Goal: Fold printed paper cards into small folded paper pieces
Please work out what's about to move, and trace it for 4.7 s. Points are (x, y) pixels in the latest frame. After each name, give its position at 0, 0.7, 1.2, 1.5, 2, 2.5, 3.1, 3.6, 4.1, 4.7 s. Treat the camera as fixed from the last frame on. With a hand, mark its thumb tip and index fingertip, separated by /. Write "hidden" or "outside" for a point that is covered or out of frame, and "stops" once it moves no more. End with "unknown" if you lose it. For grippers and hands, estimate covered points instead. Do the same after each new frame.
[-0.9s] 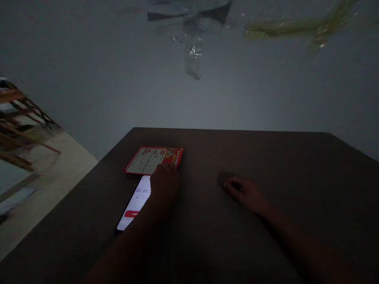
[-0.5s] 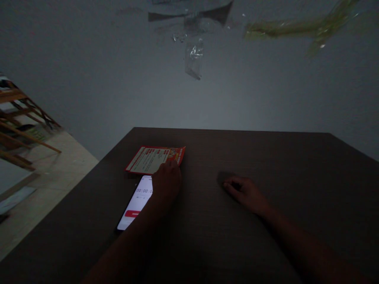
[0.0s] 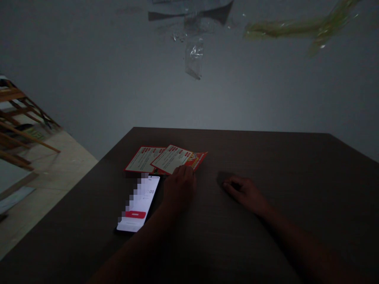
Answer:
colorful printed paper flyer: (179, 160) (219, 169) (226, 177) (227, 180) (223, 185) (222, 186) (222, 187) (222, 188) (223, 188) (224, 190)
left hand: (191, 174)/(191, 176) (220, 188)/(219, 189) (217, 187)/(216, 189) (215, 189)/(213, 192) (212, 181)/(207, 175) (221, 184)/(213, 173) (219, 186)/(212, 175) stops
right hand: (225, 185)/(224, 189) (232, 174)/(224, 168) (232, 175)/(230, 169) (232, 176)/(232, 169) (229, 179)/(230, 170) (227, 181)/(229, 171) (226, 183)/(227, 171) (226, 182)/(228, 171) (226, 183)/(228, 171) (225, 185)/(228, 173)

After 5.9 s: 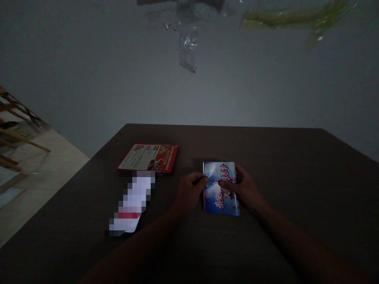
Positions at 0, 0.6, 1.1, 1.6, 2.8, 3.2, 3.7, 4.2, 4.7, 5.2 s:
right hand: (222, 182)/(224, 171) (221, 183)/(224, 171) (220, 182)/(225, 171) (220, 183)/(224, 171) (220, 184)/(224, 171) (221, 182)/(224, 171) (222, 183)/(225, 170) (222, 183)/(225, 169) (222, 184)/(225, 169) (222, 185)/(221, 178)

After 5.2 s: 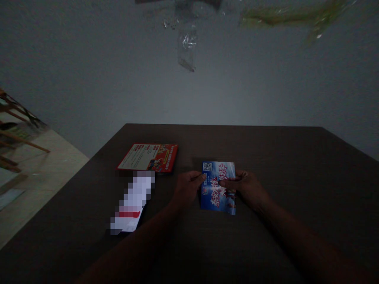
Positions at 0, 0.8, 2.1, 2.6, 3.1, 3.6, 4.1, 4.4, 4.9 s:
left hand: (208, 176)/(208, 181) (205, 174)/(206, 179) (206, 175)/(207, 180) (208, 176)/(208, 181) (204, 176)/(205, 180) (202, 177)/(201, 165) (199, 178)/(203, 175) stops
right hand: (221, 184)/(220, 177) (228, 183)/(225, 177) (230, 171)/(229, 172) (233, 168)/(230, 171) (228, 172)/(231, 157) (222, 182)/(219, 181) (224, 183)/(220, 178) (225, 190)/(221, 174) (228, 207)/(220, 173)

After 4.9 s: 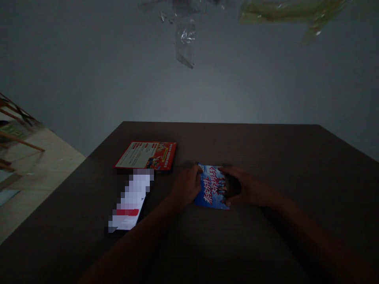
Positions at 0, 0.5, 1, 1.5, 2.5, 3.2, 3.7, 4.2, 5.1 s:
colorful printed paper flyer: (212, 186) (210, 183) (210, 178) (222, 167) (217, 181) (217, 186) stops
left hand: (199, 176)/(203, 173) (197, 171)/(200, 169) (195, 169)/(197, 166) (197, 166)/(197, 183) (204, 172)/(204, 179) (204, 178)/(199, 180) (212, 189)/(218, 183) stops
right hand: (227, 204)/(219, 170) (233, 221)/(218, 175) (225, 188)/(218, 175) (235, 171)/(233, 174) (225, 177)/(224, 180) (223, 180)/(225, 168) (226, 181)/(224, 176) (228, 182)/(225, 178) (231, 186)/(227, 175)

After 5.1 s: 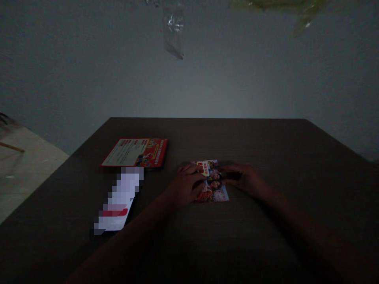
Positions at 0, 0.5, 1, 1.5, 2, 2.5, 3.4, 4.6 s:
colorful printed paper flyer: (209, 181) (208, 182) (209, 180) (208, 177) (208, 172) (208, 170) (211, 170) (214, 161)
left hand: (204, 186)/(208, 180) (204, 186)/(207, 180) (206, 189)/(208, 179) (213, 200)/(214, 184) (208, 184)/(208, 186) (205, 181)/(207, 181) (203, 179)/(206, 180) (200, 176)/(204, 177)
right hand: (223, 181)/(219, 170) (226, 199)/(217, 161) (228, 207)/(217, 159) (224, 202)/(217, 159) (225, 195)/(216, 160) (224, 184)/(217, 164) (223, 181)/(218, 175) (229, 175)/(224, 171)

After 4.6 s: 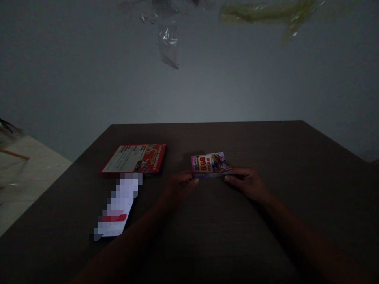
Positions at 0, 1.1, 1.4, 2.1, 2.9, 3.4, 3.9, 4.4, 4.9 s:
colorful printed paper flyer: (210, 166) (206, 188) (202, 196) (199, 200) (202, 194) stops
left hand: (197, 180)/(201, 182) (204, 186)/(201, 187) (203, 188)/(205, 179) (200, 181)/(205, 186) (196, 182)/(201, 182) (199, 179)/(200, 178) (199, 179)/(200, 181) (198, 178)/(199, 181) (195, 175)/(196, 177)
right hand: (225, 179)/(220, 175) (224, 190)/(221, 193) (220, 197)/(219, 201) (216, 196)/(215, 200) (214, 183)/(212, 179) (215, 186)/(215, 179) (216, 184)/(214, 180) (216, 184)/(212, 180) (216, 182)/(215, 179)

